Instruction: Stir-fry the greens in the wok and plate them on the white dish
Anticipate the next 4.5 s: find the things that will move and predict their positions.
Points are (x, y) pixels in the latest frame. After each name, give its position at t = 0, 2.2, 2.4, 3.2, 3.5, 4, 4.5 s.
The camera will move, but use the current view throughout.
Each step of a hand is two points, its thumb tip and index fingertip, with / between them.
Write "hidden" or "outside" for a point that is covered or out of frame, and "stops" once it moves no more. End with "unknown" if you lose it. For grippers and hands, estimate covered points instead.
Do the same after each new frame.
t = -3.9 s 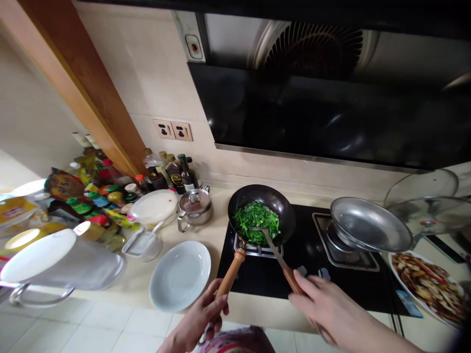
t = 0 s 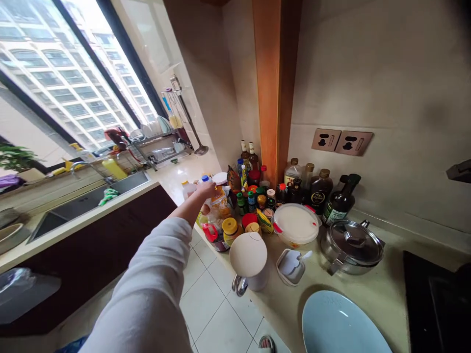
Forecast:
yellow-green seasoning pouch: (244, 176) (246, 166) (243, 156) hidden hidden hidden hidden
left hand: (221, 191)/(217, 187) (247, 162)/(245, 162) (238, 144)/(236, 144) unknown

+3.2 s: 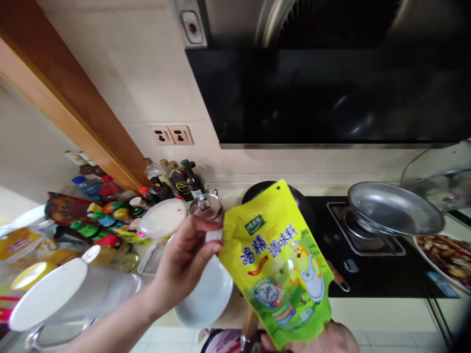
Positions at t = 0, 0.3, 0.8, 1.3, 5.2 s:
yellow-green seasoning pouch: (278, 265) (341, 254) (372, 248) (346, 227) (43, 167)
small white pouch cap: (213, 236) (286, 238) (306, 224) (265, 215) hidden
left hand: (220, 243)/(220, 234) (294, 246)/(289, 236) (323, 233)/(307, 221) (266, 201)/(264, 221) outside
right hand: (324, 318)/(276, 284) (349, 284)/(338, 257) (374, 273)/(383, 247) (350, 247)/(356, 226) unknown

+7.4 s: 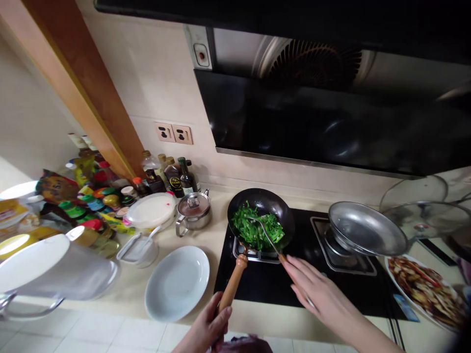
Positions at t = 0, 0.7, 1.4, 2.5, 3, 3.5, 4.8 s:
metal spatula with wooden handle: (278, 254) (280, 237) (270, 240) hidden (270, 247) (274, 247) hidden
white dish: (177, 283) (177, 283) (177, 283) (180, 281) (174, 287) (183, 277) (172, 263)
left hand: (230, 302)/(223, 293) (230, 307)/(229, 303) (229, 306)/(227, 302) (170, 308)/(171, 320) (170, 310)/(168, 311) (215, 297)/(221, 312) (160, 286)/(156, 289)
right hand: (300, 284)/(284, 264) (290, 265)/(278, 258) (291, 283)/(274, 278) unknown

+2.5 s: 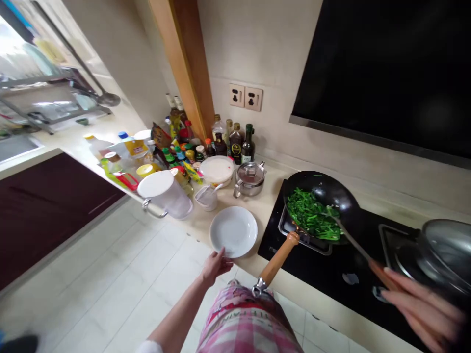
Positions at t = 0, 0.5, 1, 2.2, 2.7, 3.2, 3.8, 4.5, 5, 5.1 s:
metal spatula with wooden handle: hidden (335, 237) (341, 238) hidden (340, 250) (364, 239) (368, 267) (405, 216) (336, 228) (353, 235)
white dish: (233, 231) (229, 234) (244, 230) (236, 216) (232, 202) (225, 232) (247, 225) (238, 236) stops
leafy greens: hidden (312, 209) (318, 215) (315, 208) (315, 208) (322, 208) (327, 210) (322, 200) (315, 207) (323, 209)
left hand: (226, 247)/(226, 256) (225, 249)/(224, 249) (270, 257)/(271, 270) (225, 229)/(220, 230) (210, 221)/(205, 217) (199, 247)/(199, 236) (223, 239)/(222, 228) (228, 250)/(225, 249) (256, 263)/(251, 279) (280, 272)/(276, 284)

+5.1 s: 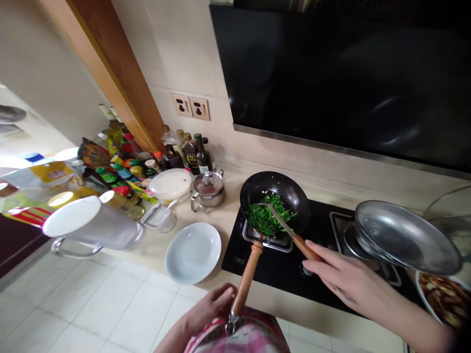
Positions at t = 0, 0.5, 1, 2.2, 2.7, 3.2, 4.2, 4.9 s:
metal spatula with wooden handle: (293, 235) (331, 209) (326, 198) (282, 242) (280, 244) (276, 246) (291, 226) (292, 226)
left hand: (231, 290)/(232, 302) (246, 307)/(239, 305) (243, 302)/(240, 294) (241, 299)/(236, 293) (241, 301)/(236, 293) (241, 303)/(235, 296) (238, 308)/(234, 297) (245, 280)/(237, 287)
right hand: (326, 273)/(302, 267) (331, 200)/(329, 203) (333, 195)/(332, 196) (312, 307)/(295, 298) (296, 280)/(287, 277) (312, 276)/(306, 265) (306, 251)/(301, 243) (313, 252)/(309, 243)

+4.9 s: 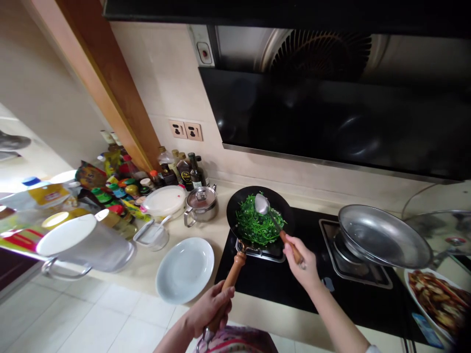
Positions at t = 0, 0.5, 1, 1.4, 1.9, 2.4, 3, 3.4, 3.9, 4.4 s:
metal spatula with wooden handle: (280, 231) (303, 257) (305, 214) (269, 219) (275, 237) (273, 234) (297, 213) (282, 240) (273, 246) (274, 266)
leafy greens: (259, 221) (260, 221) (256, 215) (248, 217) (248, 219) (253, 216) (257, 220) (257, 222) (258, 220) (261, 223)
right hand: (296, 252)/(293, 245) (322, 285)/(305, 273) (305, 210)/(304, 214) (277, 239)/(268, 237) (281, 259)/(270, 260) (292, 287)/(274, 278) (305, 221)/(302, 218) (302, 264)/(290, 261) (293, 288)/(279, 285) (290, 310)/(276, 301)

